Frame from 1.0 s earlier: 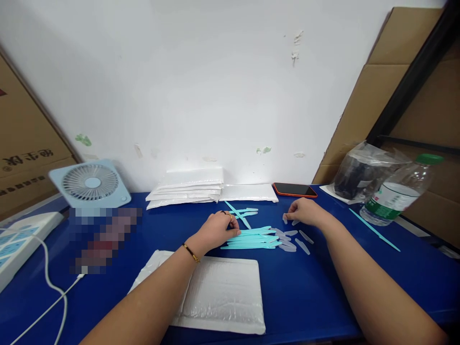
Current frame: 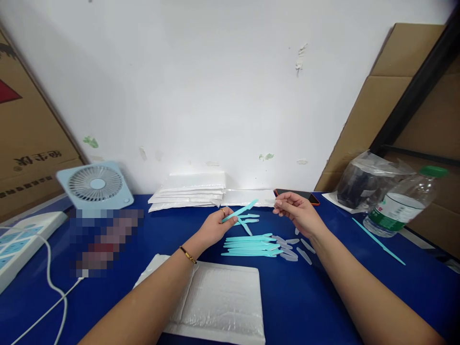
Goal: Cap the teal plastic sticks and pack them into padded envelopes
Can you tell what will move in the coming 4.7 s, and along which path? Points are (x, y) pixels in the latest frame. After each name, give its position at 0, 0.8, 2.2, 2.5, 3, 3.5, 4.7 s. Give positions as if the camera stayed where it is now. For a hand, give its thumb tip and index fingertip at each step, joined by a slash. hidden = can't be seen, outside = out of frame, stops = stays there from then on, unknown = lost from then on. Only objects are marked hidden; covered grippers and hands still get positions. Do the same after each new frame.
clear plastic cap: (277, 202) (262, 217) hidden hidden hidden hidden hidden
clear plastic cap: hidden hidden (278, 231) (275, 218) (271, 227) (271, 229) (264, 231)
left hand: (237, 217)/(235, 222) (239, 219)/(240, 226) (241, 237)/(239, 235) (238, 224)/(235, 228) (238, 232)/(235, 233) stops
right hand: (278, 203)/(278, 201) (266, 216)/(264, 216) (284, 232)/(281, 230) (281, 221)/(280, 222) (276, 225)/(274, 226) (278, 227)/(276, 231) (269, 230)/(267, 232)

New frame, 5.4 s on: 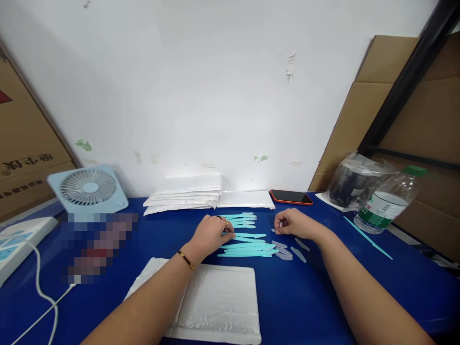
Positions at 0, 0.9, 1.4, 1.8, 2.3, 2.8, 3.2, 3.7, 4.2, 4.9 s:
teal plastic stick: hidden hidden hidden hidden hidden (246, 243) (247, 242) (245, 237) (243, 231) (245, 231)
clear plastic cap: (275, 230) (264, 229) (255, 227) hidden hidden hidden hidden hidden hidden hidden
clear plastic cap: hidden hidden hidden (279, 244) (267, 232) (258, 232) hidden hidden hidden hidden
clear plastic cap: hidden hidden hidden (299, 254) (299, 254) (299, 254) (298, 253) (273, 228) (279, 236) (260, 232)
right hand: (276, 233)/(277, 231) (268, 228)/(266, 230) (258, 229)/(256, 230) (283, 245)/(281, 242) (272, 233)/(273, 234) (264, 233)/(263, 235) (300, 255)/(297, 248) (281, 233)/(272, 230) (285, 234)/(273, 230) (269, 232)/(266, 234)

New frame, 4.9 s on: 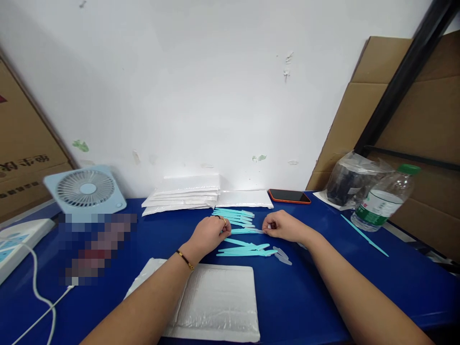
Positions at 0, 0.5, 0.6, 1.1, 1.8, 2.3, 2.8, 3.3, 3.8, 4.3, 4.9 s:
teal plastic stick: (241, 243) (244, 244) (245, 242) (244, 230) (245, 229) (243, 228) (246, 231) hidden hidden hidden hidden
teal plastic stick: hidden hidden hidden (244, 248) (244, 248) (244, 248) (247, 248) (245, 231) (243, 218) stops
clear plastic cap: (280, 253) (280, 252) (277, 248) (271, 229) (272, 220) (256, 226) hidden hidden hidden hidden hidden
clear plastic cap: hidden hidden hidden hidden hidden hidden (299, 243) (276, 212) (267, 209) (259, 213) hidden
left hand: (227, 233)/(228, 236) (235, 242)/(233, 239) (234, 240)/(231, 240) (229, 233)/(232, 235) (228, 231)/(232, 234) (229, 231)/(232, 233) (241, 246)/(240, 242) (231, 234)/(231, 240) (233, 219)/(232, 227) (234, 219)/(233, 227) (239, 246)/(239, 248)
right hand: (267, 232)/(265, 233) (283, 252)/(281, 247) (283, 250)/(282, 247) (272, 235)/(271, 237) (275, 225)/(270, 223) (262, 228)/(257, 231) (299, 236)/(299, 234) (273, 217)/(271, 213) (271, 206)/(271, 206) (261, 209)/(264, 216) (288, 229)/(285, 223)

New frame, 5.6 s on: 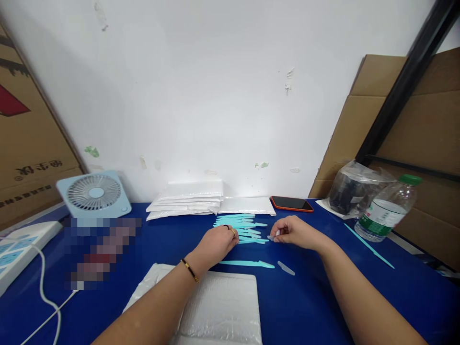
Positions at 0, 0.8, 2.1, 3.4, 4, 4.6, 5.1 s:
bundle of teal sticks: hidden hidden hidden (235, 229) (236, 229) (272, 200) (260, 213)
teal plastic stick: (247, 264) (247, 264) (249, 250) hidden hidden hidden hidden
clear plastic cap: (286, 267) (286, 267) (267, 249) hidden hidden hidden hidden
left hand: (237, 239)/(235, 246) (246, 253)/(243, 245) (240, 250)/(239, 251) (233, 239)/(231, 216) (234, 252)/(227, 215) (245, 196)/(234, 180) (278, 211)/(265, 199)
right hand: (274, 240)/(272, 239) (281, 255)/(279, 249) (271, 257)/(272, 253) (246, 244)/(235, 223) (252, 239)/(242, 222) (262, 202)/(261, 202) (250, 233)/(247, 219)

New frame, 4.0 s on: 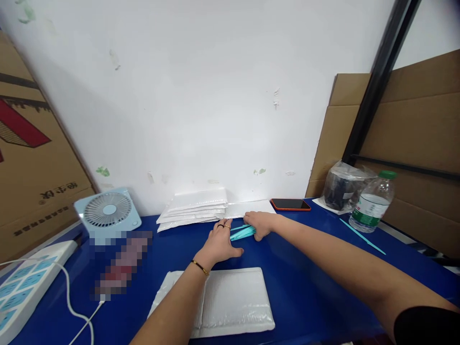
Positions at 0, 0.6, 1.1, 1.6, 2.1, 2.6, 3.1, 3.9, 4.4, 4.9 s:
white padded envelope: (213, 301) (213, 301) (213, 301) (213, 301) (223, 320) (243, 272) (248, 269) (281, 239) (264, 238) (270, 298)
bundle of teal sticks: (243, 232) (273, 202) (263, 215) (264, 237) (314, 239) (331, 248) (322, 284) (304, 238) hidden hidden
left hand: (243, 253)/(233, 220) (250, 201)/(238, 188) (279, 212)/(266, 202) (275, 233)/(246, 212) outside/(286, 297) (196, 269)/(149, 269) (234, 278)/(265, 251) (274, 261)/(277, 235) (272, 247)/(271, 223) (276, 313)/(281, 295)
right hand: (258, 240)/(247, 226) (264, 205)/(263, 205) (256, 234)/(251, 222) (266, 246)/(267, 245) (312, 253)/(316, 256) (331, 265)/(336, 268) (338, 301)/(342, 300) (311, 224)/(309, 230) (289, 208)/(276, 197) (316, 338)/(315, 338)

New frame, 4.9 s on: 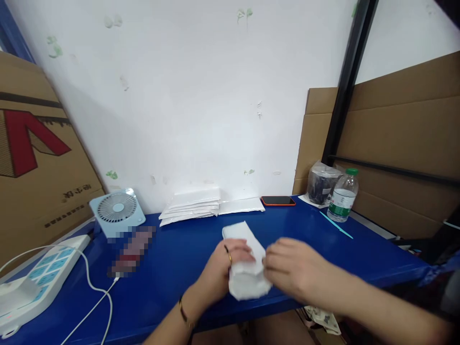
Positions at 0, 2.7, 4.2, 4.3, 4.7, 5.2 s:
white padded envelope: (244, 261) (204, 187) (209, 192) stops
white padded envelope: (241, 205) (241, 205) (220, 196) (220, 201) (199, 198) (218, 217)
bundle of teal sticks: hidden hidden (252, 226) (256, 222) (257, 218) (255, 233)
left hand: (249, 271)/(253, 260) (152, 257)/(191, 235) (237, 188)/(227, 183) (229, 190)/(222, 185) (199, 187)/(192, 182) (235, 225)/(227, 205)
right hand: (269, 276)/(271, 281) (218, 173)/(223, 174) (249, 211)/(249, 216) (252, 209)/(253, 213) (270, 205)/(268, 212) (259, 212)/(263, 221)

